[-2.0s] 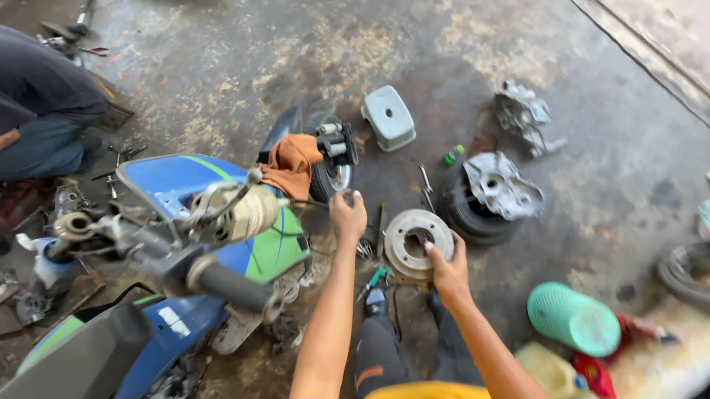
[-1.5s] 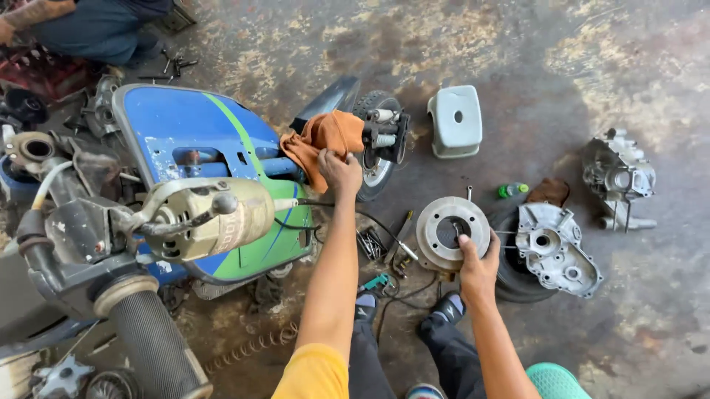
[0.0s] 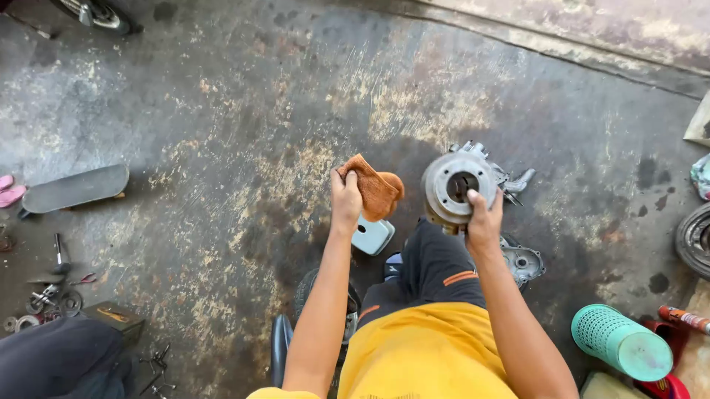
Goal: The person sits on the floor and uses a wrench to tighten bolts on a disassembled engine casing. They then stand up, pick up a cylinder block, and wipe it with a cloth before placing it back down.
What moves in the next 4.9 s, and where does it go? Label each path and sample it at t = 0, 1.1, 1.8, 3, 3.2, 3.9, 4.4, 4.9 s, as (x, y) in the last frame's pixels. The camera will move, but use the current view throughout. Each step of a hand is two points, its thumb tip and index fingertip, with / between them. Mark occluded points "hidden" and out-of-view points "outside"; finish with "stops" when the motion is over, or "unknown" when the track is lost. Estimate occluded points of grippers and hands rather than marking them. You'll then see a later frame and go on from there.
finned metal cylinder block: (459, 190) (334, 57) (292, 58) (241, 117) (239, 128) (279, 140) (358, 156) (400, 205)
orange cloth: (375, 188) (295, 6) (260, 5) (195, 75) (194, 84) (240, 85) (353, 101) (387, 162)
left hand: (357, 174)/(358, 171) (319, 38)/(347, 28) (290, 36)/(317, 43) (244, 103)/(281, 100) (243, 115)/(282, 112) (271, 122)/(321, 116) (368, 113)/(386, 106) (382, 180)/(412, 171)
right hand: (475, 191)/(492, 180) (330, 61)/(358, 91) (284, 53)/(300, 92) (222, 107)/(255, 142) (219, 119)/(254, 157) (269, 140)/(294, 174) (348, 155)/(368, 189) (392, 203)/(405, 231)

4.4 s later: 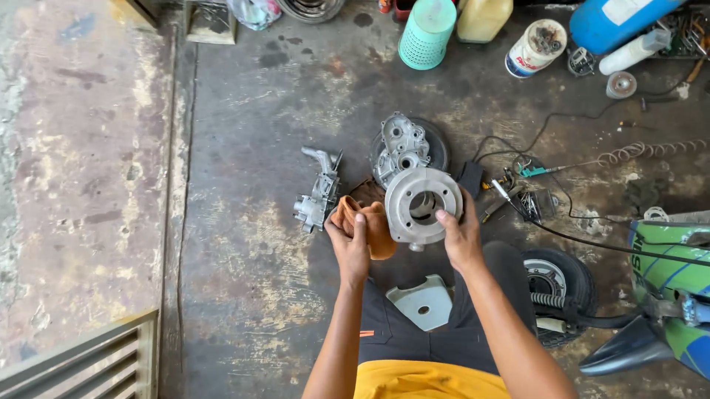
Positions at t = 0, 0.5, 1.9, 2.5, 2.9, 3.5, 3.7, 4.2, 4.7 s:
finned metal cylinder block: (423, 206) (422, 178) (401, 234) (404, 223) (401, 216) (401, 209) (400, 209) (406, 203) (417, 214)
orange cloth: (368, 226) (398, 189) (384, 214) (379, 259) (396, 260) (390, 261) (395, 259) (390, 252) (405, 255)
left hand: (361, 218)/(341, 206) (408, 199)/(390, 171) (385, 220)/(379, 196) (350, 231)/(376, 226) (402, 232)/(366, 211) (394, 232)/(380, 218) (392, 219)/(378, 216) (393, 220)/(380, 207) (378, 227)/(399, 213)
right hand: (434, 209)/(454, 184) (427, 182)/(444, 167) (403, 238)/(404, 207) (407, 237)/(424, 203) (403, 237)/(423, 210) (403, 225)/(424, 201) (401, 225)/(422, 204) (406, 221)/(428, 199) (433, 235)/(439, 194)

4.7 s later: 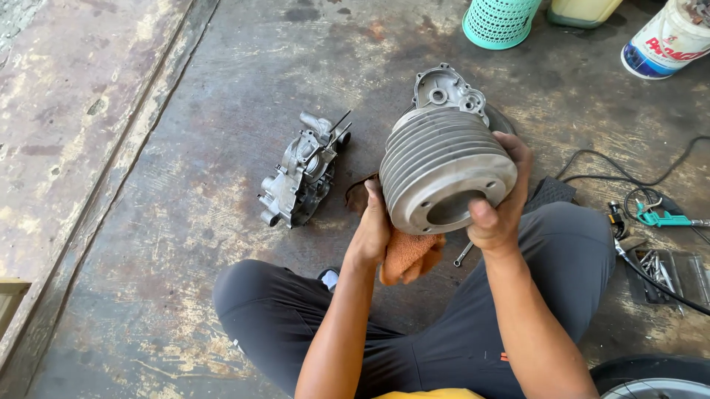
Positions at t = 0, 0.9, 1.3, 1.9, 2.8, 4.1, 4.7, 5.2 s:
finned metal cylinder block: (446, 171) (377, 158) (407, 182) (370, 158) (342, 117) (207, 175) (198, 188) (210, 173)
orange cloth: (410, 254) (396, 242) (402, 260) (378, 234) (444, 161) (203, 160) (217, 269) (236, 163)
left hand: (368, 182)/(415, 183) (367, 171)/(350, 156) (397, 214)/(360, 161) (369, 193)/(319, 148) (340, 121)/(303, 118) (249, 182)/(213, 158) (222, 204)/(175, 194) (230, 184)/(197, 208)
right hand: (474, 204)/(498, 133) (434, 230)/(436, 203) (420, 225)/(424, 208) (428, 223)/(426, 201) (466, 157)/(456, 150) (232, 190)/(236, 183) (209, 281)/(210, 262) (261, 177)/(253, 165)

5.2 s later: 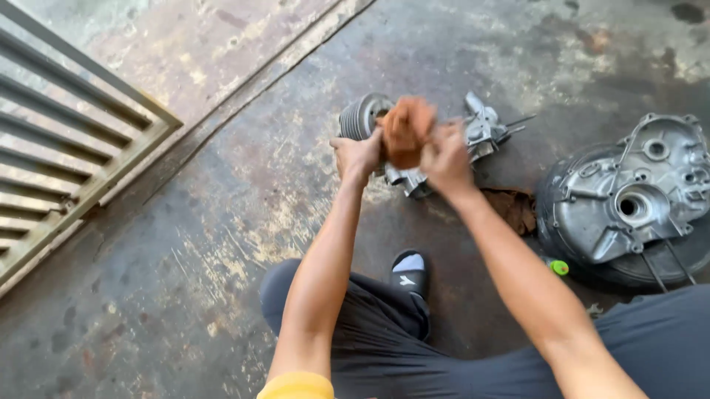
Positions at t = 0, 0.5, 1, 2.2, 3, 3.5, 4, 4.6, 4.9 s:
finned metal cylinder block: (367, 122) (372, 133) (366, 135) (549, 179) (616, 218) (594, 214) (572, 226) (578, 240) (573, 221)
orange cloth: (406, 131) (434, 173) (381, 178) (603, 266) (573, 299) (671, 337) (631, 354) (627, 349) (632, 331)
left hand: (381, 143)/(337, 148) (378, 134)/(347, 152) (378, 134)/(345, 164) (528, 235)/(499, 145) (544, 257)/(563, 174) (508, 205)/(565, 200) (502, 190)/(559, 192) (500, 185)/(556, 193) (509, 181)/(575, 197)
right hand: (420, 156)/(421, 141) (454, 152)/(469, 133) (381, 182)/(370, 174) (612, 275)/(641, 248) (580, 307)/(592, 269) (642, 325)/outside (660, 316)/(674, 270) (644, 305)/(691, 248) (674, 296)/(686, 261)

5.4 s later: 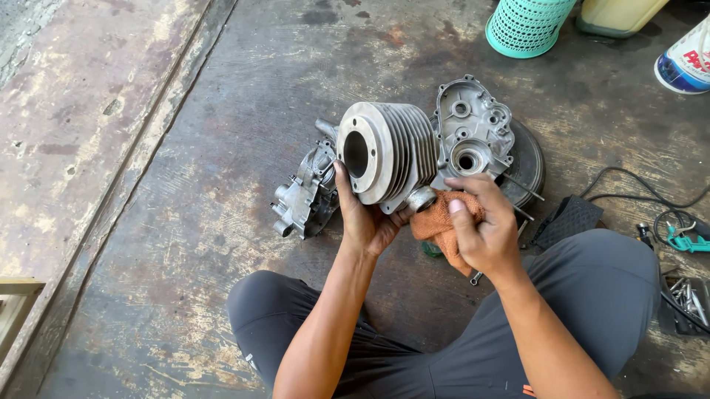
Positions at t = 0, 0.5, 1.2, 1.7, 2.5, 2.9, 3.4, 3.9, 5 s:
finned metal cylinder block: (387, 155) (390, 155) (412, 169) (401, 172) (442, 161) (444, 159) (453, 161) (445, 171) (381, 160)
orange cloth: (446, 226) (430, 224) (423, 233) (416, 245) (445, 245) (443, 243) (447, 248) (465, 257) (428, 228)
left hand: (331, 161)/(392, 158) (334, 158)/(394, 159) (367, 160)/(413, 191) (361, 163)/(394, 173) (383, 175)/(405, 157) (431, 213)/(393, 153) (414, 201)/(402, 165) (362, 165)/(384, 153) (356, 180)/(356, 158)
right hand: (458, 200)/(448, 186) (427, 212)/(425, 201) (429, 209)/(434, 210) (419, 230)/(432, 233) (472, 163)/(439, 164) (463, 171)/(459, 148) (457, 174)/(482, 148) (450, 177)/(464, 148) (446, 205)/(454, 189)

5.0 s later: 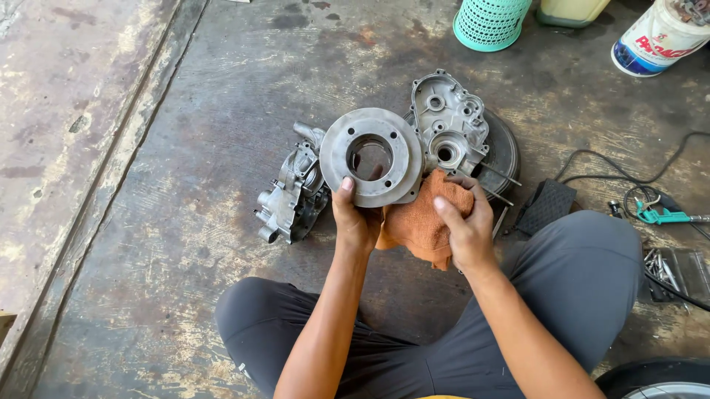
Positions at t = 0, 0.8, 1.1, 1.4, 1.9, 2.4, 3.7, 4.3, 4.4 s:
finned metal cylinder block: (372, 157) (378, 162) (377, 161) (370, 154) (372, 171) (377, 176) (387, 189) (387, 197) (387, 196)
orange cloth: (423, 222) (411, 219) (409, 221) (399, 207) (463, 218) (453, 242) (439, 264) hidden hidden
left hand: (348, 178)/(345, 157) (362, 169)/(338, 171) (365, 170)/(341, 175) (351, 168)/(339, 173) (334, 195)/(352, 170) (335, 199)/(359, 172) (332, 197)/(363, 182) (333, 197)/(365, 187) (332, 197)/(365, 188)
right hand: (439, 197)/(446, 182) (415, 203)/(414, 193) (415, 203)/(414, 194) (393, 229)/(387, 222) (489, 204)/(481, 191) (465, 205)/(462, 193) (432, 228)/(448, 206) (430, 241)/(424, 211) (429, 242)/(424, 212)

